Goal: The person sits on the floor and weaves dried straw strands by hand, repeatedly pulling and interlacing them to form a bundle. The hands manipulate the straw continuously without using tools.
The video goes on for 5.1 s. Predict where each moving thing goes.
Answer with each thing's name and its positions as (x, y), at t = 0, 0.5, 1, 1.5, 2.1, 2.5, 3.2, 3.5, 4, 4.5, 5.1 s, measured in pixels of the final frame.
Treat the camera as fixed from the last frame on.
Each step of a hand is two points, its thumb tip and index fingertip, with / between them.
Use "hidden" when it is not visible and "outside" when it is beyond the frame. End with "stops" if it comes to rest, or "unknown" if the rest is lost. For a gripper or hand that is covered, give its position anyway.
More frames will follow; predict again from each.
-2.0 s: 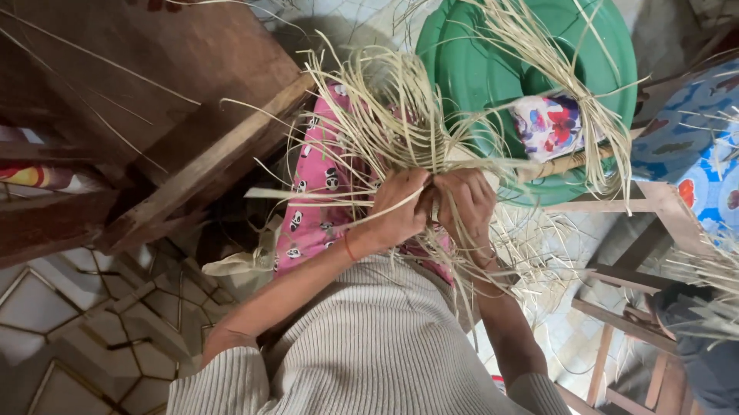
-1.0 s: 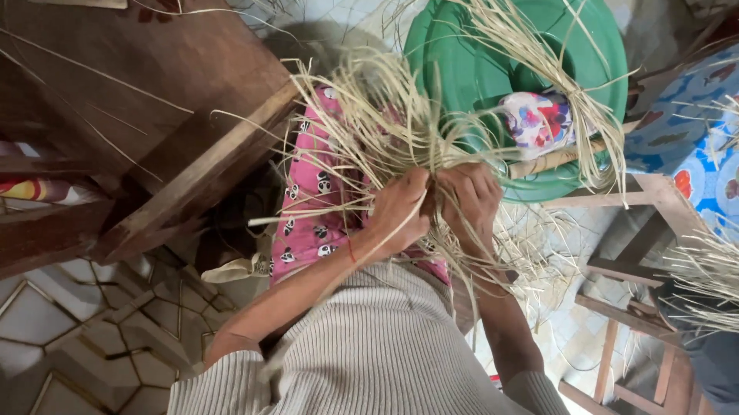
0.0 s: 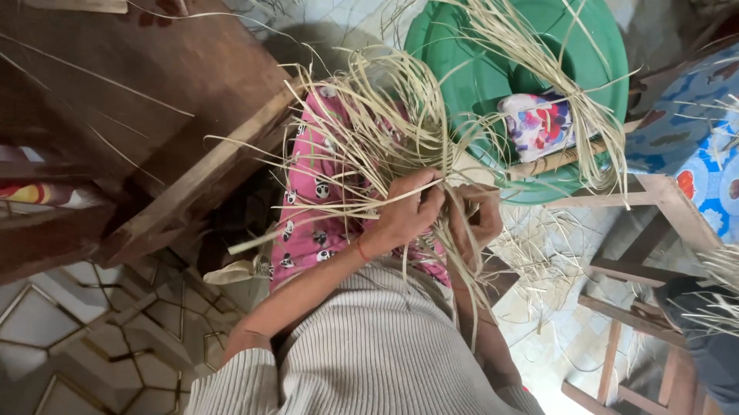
partly woven straw basket with loose strands: (442, 168) (449, 176) (457, 172) (453, 171) (442, 166) (440, 164) (448, 160) stops
left hand: (441, 189)/(444, 194) (441, 191)/(439, 196) (448, 194)/(449, 205) (449, 183)/(441, 186) (417, 183)/(418, 189) (413, 192)/(420, 187) (426, 186)/(427, 189) (429, 191)/(429, 197) (433, 186)/(433, 187) (438, 189)/(439, 186) (444, 189)/(447, 192)
right hand: (449, 191)/(455, 197) (482, 241)/(475, 233) (467, 178)/(463, 190) (447, 250)/(440, 242) (433, 213)/(440, 193) (436, 187)/(434, 180) (445, 202)/(444, 188) (447, 197)/(443, 189) (445, 182)/(451, 174) (453, 183)/(457, 190) (451, 187)/(457, 186)

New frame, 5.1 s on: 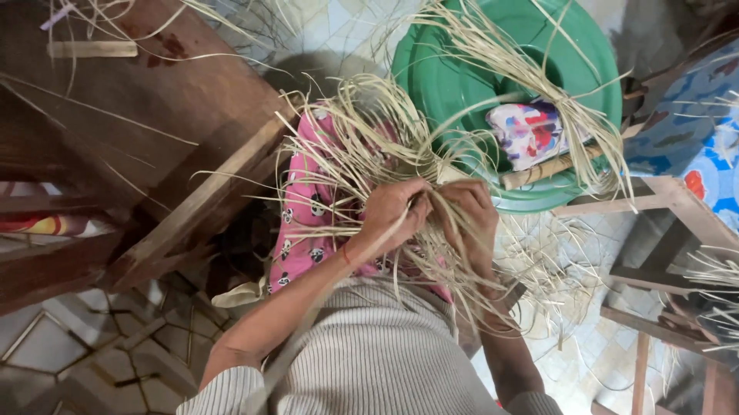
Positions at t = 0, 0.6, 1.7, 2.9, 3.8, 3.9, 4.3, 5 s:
partly woven straw basket with loose strands: (433, 174) (431, 173) (420, 186) (434, 197) (428, 197) stops
left hand: (427, 201)/(430, 204) (427, 195)/(432, 187) (373, 204)/(383, 184) (413, 187)/(405, 196) (403, 191)/(400, 197) (401, 192)/(398, 199) (403, 201)/(402, 209) (411, 208)/(414, 211)
right hand: (432, 199)/(438, 197) (437, 199)/(435, 186) (423, 250)/(417, 235) (512, 226)/(505, 201) (484, 223)/(489, 204) (480, 223)/(486, 205) (429, 226)/(431, 212) (423, 224)/(417, 223)

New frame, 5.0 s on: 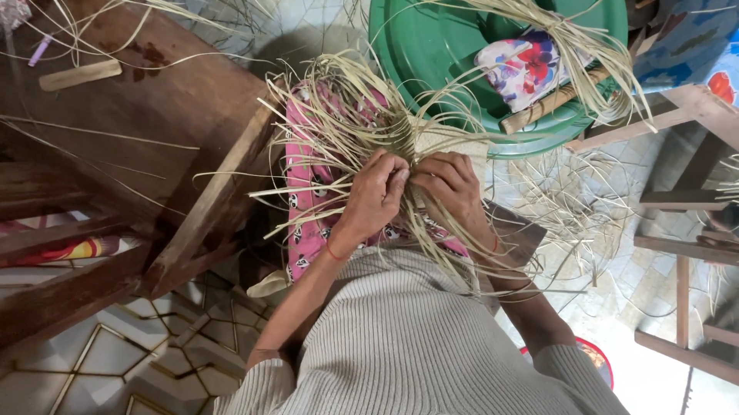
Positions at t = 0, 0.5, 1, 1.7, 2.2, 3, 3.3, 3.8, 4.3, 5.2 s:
partly woven straw basket with loose strands: (418, 152) (416, 149) (417, 147) (419, 146) (420, 149) (420, 144) (418, 141) (417, 141) (419, 147) (422, 135)
left hand: (404, 169)/(408, 172) (401, 186)/(406, 171) (403, 167)/(409, 172) (413, 173)/(414, 172) (413, 169)/(413, 175) (421, 160)/(416, 161) (411, 167)/(411, 157) (407, 161)/(404, 161) (411, 151)/(409, 173) (394, 171)/(404, 163)
right hand: (416, 182)/(411, 182) (417, 171)/(412, 169) (416, 177)/(415, 175) (424, 167)/(423, 165) (427, 180)/(425, 179) (425, 165)/(420, 161) (427, 163)/(419, 157) (427, 171)/(427, 172) (454, 178)/(443, 200) (411, 163)/(406, 154)

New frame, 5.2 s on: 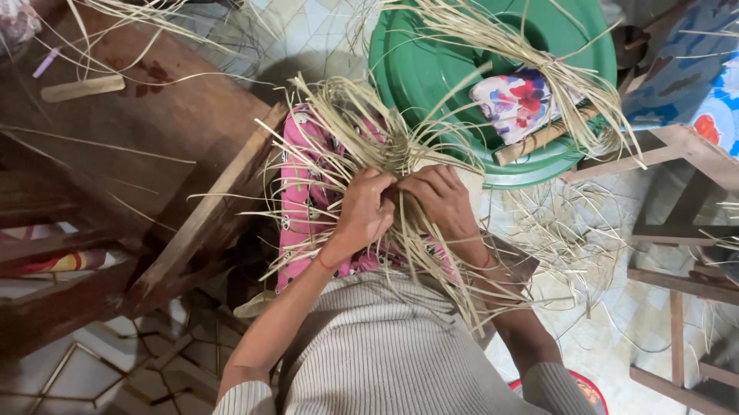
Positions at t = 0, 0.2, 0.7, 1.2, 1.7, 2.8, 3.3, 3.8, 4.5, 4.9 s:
partly woven straw basket with loose strands: (416, 165) (416, 166) (417, 167) (411, 165) (410, 168) (413, 176) (415, 188) (416, 187) (408, 181) (415, 181)
left hand: (387, 199)/(397, 191) (388, 194)/(402, 188) (407, 198)/(413, 199) (403, 196)/(408, 193) (405, 204)/(406, 191) (404, 195)/(404, 191) (413, 191)/(406, 204) (401, 197)/(395, 207) (395, 218)/(401, 210) (410, 207)/(414, 209)
right hand: (404, 193)/(399, 184) (407, 194)/(402, 193) (413, 196)/(409, 195) (411, 185)/(410, 184) (408, 183)/(407, 185) (419, 206)/(421, 204) (453, 262)/(442, 257) (439, 213)/(442, 196) (401, 205)/(401, 206) (415, 212)/(414, 208)

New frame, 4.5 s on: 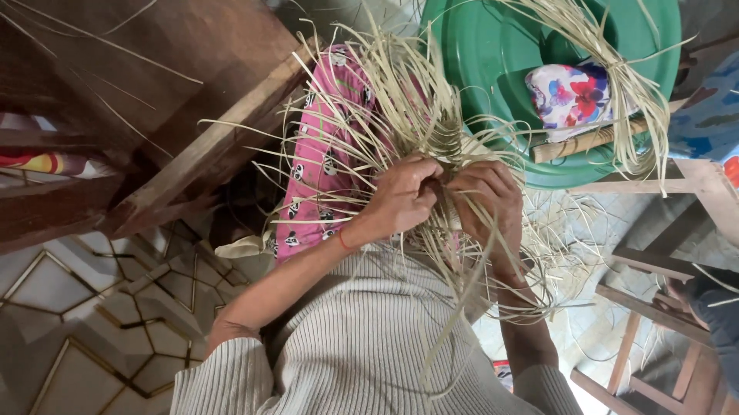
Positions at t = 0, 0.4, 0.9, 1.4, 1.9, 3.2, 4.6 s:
partly woven straw basket with loose strands: (455, 158) (461, 160) (463, 157) (462, 158) (467, 156) (468, 177) (462, 151)
left hand: (427, 195)/(435, 187) (445, 186)/(448, 190) (450, 196)/(450, 184) (451, 177)/(457, 183) (460, 192)/(458, 178) (454, 174)/(447, 185) (453, 170)/(451, 161)
right hand: (447, 183)/(446, 185) (459, 194)/(458, 190) (470, 190)/(466, 177) (460, 188)/(461, 182) (471, 171)/(471, 174) (504, 266)/(499, 264) (463, 166)/(464, 162)

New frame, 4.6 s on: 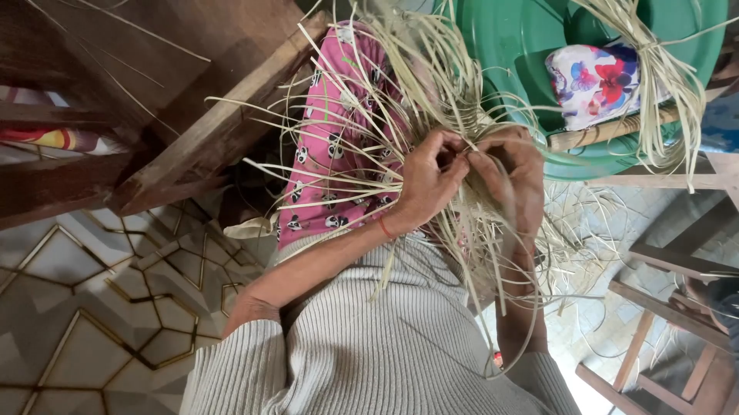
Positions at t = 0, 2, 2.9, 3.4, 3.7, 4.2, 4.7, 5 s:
partly woven straw basket with loose strands: (473, 136) (469, 165) (468, 151) (466, 150) (466, 149) (472, 148) (474, 150) (480, 151)
left hand: (462, 156)/(461, 147) (471, 164)/(426, 174) (455, 164)/(432, 182) (449, 163)/(434, 178) (446, 164)/(436, 176) (449, 181)/(454, 171) (455, 171)/(460, 171) (465, 165)/(453, 175)
right hand: (472, 151)/(474, 148) (530, 193)/(529, 182) (470, 174)/(467, 168) (468, 173)/(464, 167) (473, 169)/(471, 164) (468, 170)/(469, 164) (474, 179)/(475, 177) (482, 178)/(481, 176)

